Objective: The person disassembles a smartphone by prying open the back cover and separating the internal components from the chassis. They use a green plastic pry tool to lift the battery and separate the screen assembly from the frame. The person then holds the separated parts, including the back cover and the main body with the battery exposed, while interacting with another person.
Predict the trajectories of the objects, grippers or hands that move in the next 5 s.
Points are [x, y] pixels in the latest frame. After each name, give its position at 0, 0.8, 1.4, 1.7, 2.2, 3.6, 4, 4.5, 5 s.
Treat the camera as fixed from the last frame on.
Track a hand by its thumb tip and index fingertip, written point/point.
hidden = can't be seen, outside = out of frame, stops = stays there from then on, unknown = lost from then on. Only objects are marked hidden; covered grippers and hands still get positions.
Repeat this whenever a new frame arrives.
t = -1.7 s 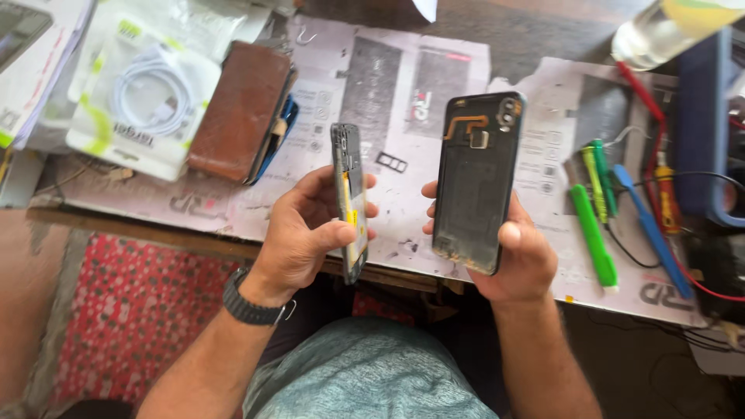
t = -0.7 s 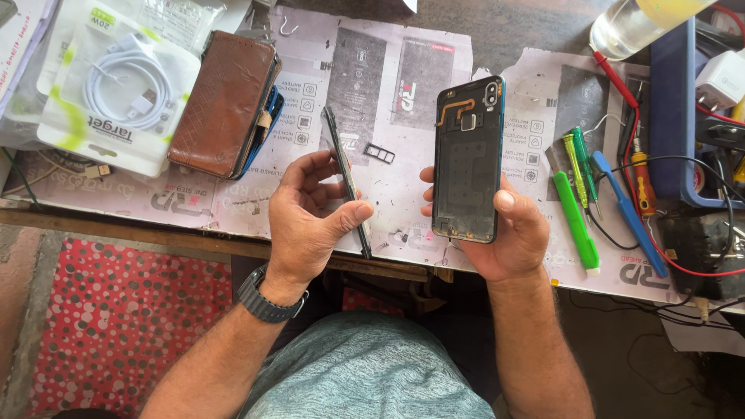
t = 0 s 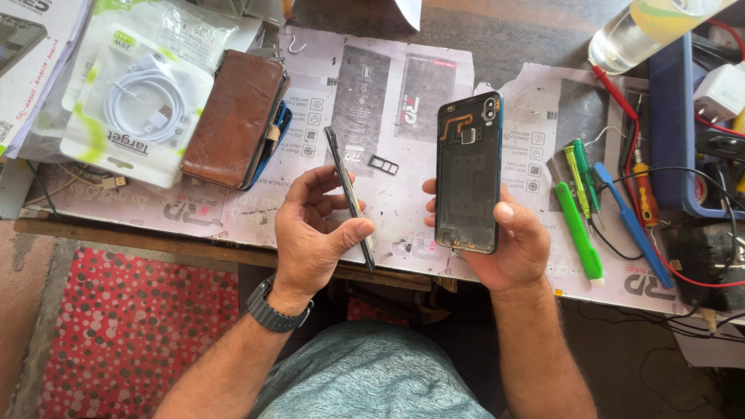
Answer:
smartphone body with exposed battery: [350, 198] [345, 202] [322, 202] [321, 202] [322, 202] [330, 183] [336, 186] stops
blue phone back cover with black inside: [468, 172] [470, 172] [472, 175] [471, 174] [473, 172] [475, 158] stops
left hand: [368, 224]/[341, 171] [365, 230]/[339, 170] [309, 225]/[334, 172] [307, 226]/[333, 173] [310, 227]/[336, 174] [318, 190]/[340, 150] [323, 193]/[346, 149] [325, 207]/[342, 159] [326, 210]/[343, 160]
right hand: [506, 209]/[450, 170] [507, 209]/[452, 169] [509, 212]/[453, 166] [508, 211]/[453, 167] [511, 210]/[453, 163] [510, 188]/[455, 148] [515, 190]/[460, 148] [511, 196]/[460, 152] [511, 200]/[460, 155]

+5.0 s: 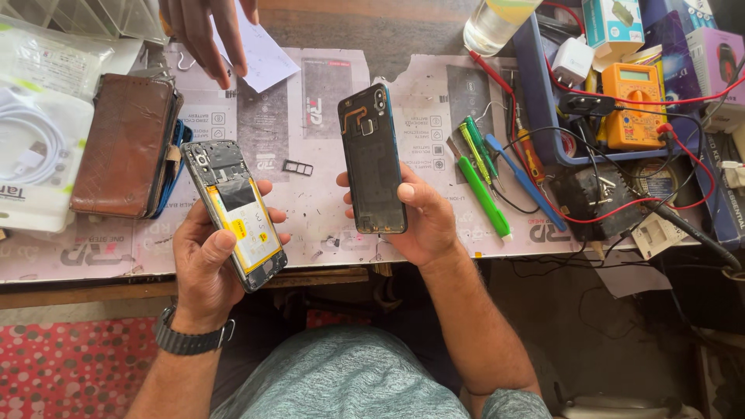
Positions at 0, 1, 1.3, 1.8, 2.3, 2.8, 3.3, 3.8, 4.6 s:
smartphone body with exposed battery: [235, 214] [229, 209] [226, 208] [227, 215] [218, 223] [249, 189] [290, 166] [284, 182] [286, 187]
blue phone back cover with black inside: [372, 159] [366, 163] [385, 150] stops
small black SIM tray: [298, 168] [298, 168] [298, 168] [298, 168] [284, 181] [264, 174] [242, 166] stops
left hand: [228, 236]/[243, 183] [220, 232]/[243, 185] [222, 229]/[248, 183] [214, 236]/[241, 190] [202, 244]/[232, 192] [226, 199]/[265, 168] [245, 158]/[312, 162] [238, 174]/[308, 186] [278, 191]/[296, 176]
right hand: [406, 191]/[360, 158] [386, 183]/[357, 154] [399, 178]/[420, 132] [341, 184]/[343, 165] [294, 180]/[298, 175] [341, 134]/[343, 125] [309, 204]/[305, 156] [309, 236]/[294, 152] [311, 242]/[290, 168]

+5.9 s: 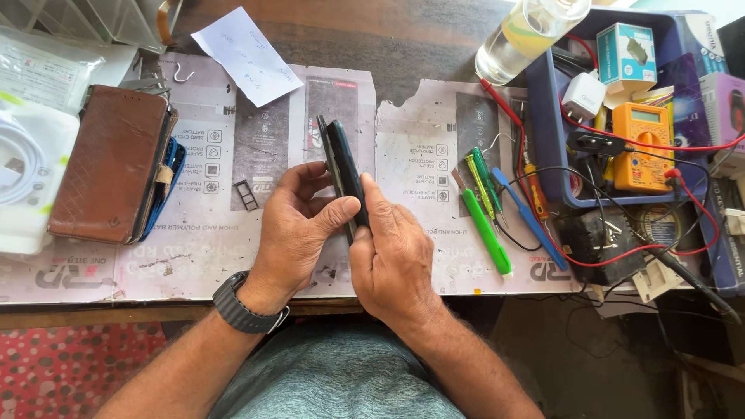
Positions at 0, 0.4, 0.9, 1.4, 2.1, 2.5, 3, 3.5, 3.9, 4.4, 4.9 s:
smartphone body with exposed battery: [335, 178] [333, 182] [334, 185] [331, 190] [328, 189] [329, 187] [330, 188] [329, 192] [330, 195] [308, 205] [342, 222]
blue phone back cover with black inside: [350, 177] [346, 181] [347, 182] [346, 187] [344, 186] [344, 185] [346, 187] [346, 191] [358, 185] [419, 176] [419, 176]
left hand: [350, 202]/[332, 168] [351, 201]/[327, 165] [346, 201]/[325, 166] [347, 205]/[324, 167] [343, 205]/[320, 168] [343, 203]/[323, 167] [345, 204]/[328, 167] [345, 207]/[329, 171] [346, 208]/[328, 172] [325, 202]/[326, 191] [334, 210]/[325, 204]
right hand: [366, 229]/[370, 174] [354, 220]/[361, 177] [364, 223]/[359, 188] [342, 244]/[359, 189] [404, 211]/[413, 134] [345, 257]/[350, 171] [349, 266]/[347, 177] [353, 266]/[336, 178] [356, 196]/[367, 163] [413, 191]/[437, 154] [347, 191]/[356, 161]

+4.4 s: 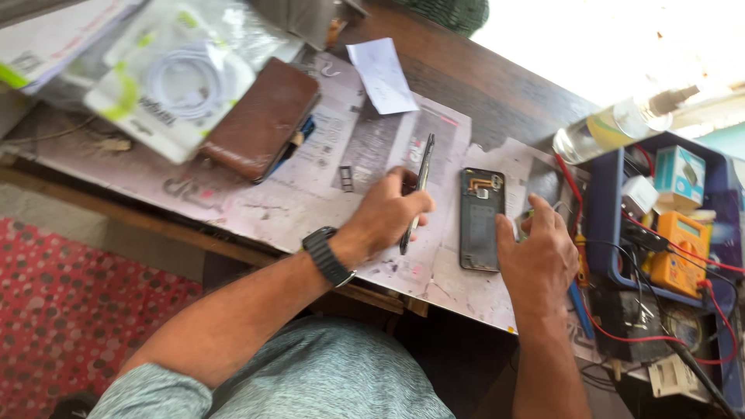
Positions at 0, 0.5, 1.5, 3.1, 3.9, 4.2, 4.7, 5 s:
smartphone body with exposed battery: [418, 193] [428, 221] [466, 206] hidden hidden hidden [494, 202] [449, 183]
left hand: [428, 198]/[425, 190] [421, 209]/[411, 203] [348, 202]/[342, 205] [482, 238]/[482, 232] [491, 251]/[496, 243] [515, 265]/[521, 255] [436, 198]/[440, 187] [425, 191]/[418, 173]
right hand: [496, 216]/[530, 192] [450, 194]/[468, 172] [446, 244]/[468, 233] [431, 223]/[441, 218] [429, 200]/[439, 188] [501, 234]/[511, 212] [431, 221]/[498, 196] [434, 220]/[467, 179]

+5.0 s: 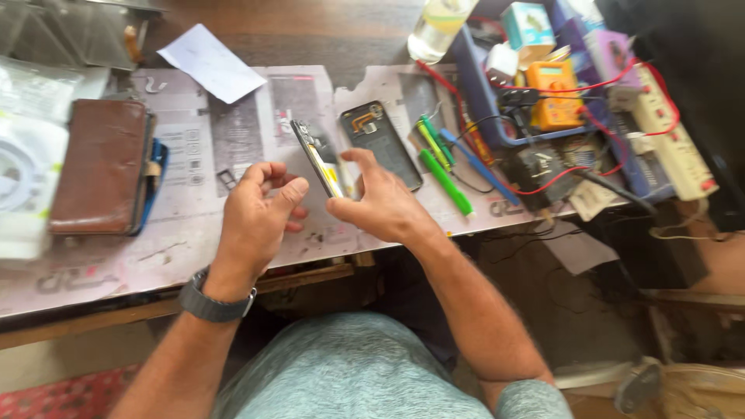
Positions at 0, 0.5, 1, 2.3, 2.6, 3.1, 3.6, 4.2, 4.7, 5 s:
smartphone body with exposed battery: [322, 164] [321, 154] [308, 163] [292, 170] [288, 178] [286, 181] [281, 178] [287, 187] stops
blue phone back cover with black inside: [382, 144] [382, 144] [382, 144] [369, 138] [351, 154] [345, 165] [347, 163] [348, 167] stops
left hand: [302, 183]/[291, 168] [348, 160]/[322, 136] [285, 133]/[317, 152] [253, 155]/[305, 154] [255, 169]/[300, 164] [259, 173]/[299, 163] [240, 171]/[298, 161] [246, 180]/[299, 168] [246, 182]/[302, 169] [248, 187]/[306, 170]
right hand: [327, 208]/[345, 151] [418, 92]/[352, 120] [373, 164]/[383, 140] [382, 157]/[396, 147] [373, 175]/[367, 164] [372, 189]/[345, 162] [387, 170]/[338, 169] [387, 177]/[334, 178] stops

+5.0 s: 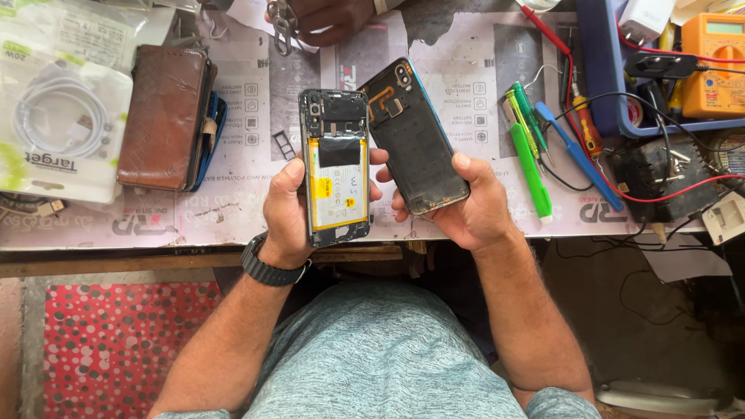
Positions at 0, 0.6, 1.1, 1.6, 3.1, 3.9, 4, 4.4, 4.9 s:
smartphone body with exposed battery: [336, 168] [334, 162] [332, 163] [331, 168] [329, 196] [319, 203] stops
blue phone back cover with black inside: [413, 137] [414, 135] [412, 137] [413, 137] [445, 148] stops
left hand: [292, 161]/[360, 138] [290, 157]/[353, 136] [290, 159]/[351, 138] [286, 162]/[351, 140] [307, 163]/[347, 169] [292, 172]/[324, 173] [293, 172]/[322, 172] [294, 177]/[323, 174] [289, 172]/[322, 175]
right hand: [462, 154]/[397, 145] [464, 154]/[398, 150] [464, 157]/[395, 151] [466, 161]/[398, 151] [351, 207]/[369, 152] [355, 197]/[349, 186] [352, 196]/[348, 188] [352, 190]/[346, 190] [359, 193]/[349, 189]

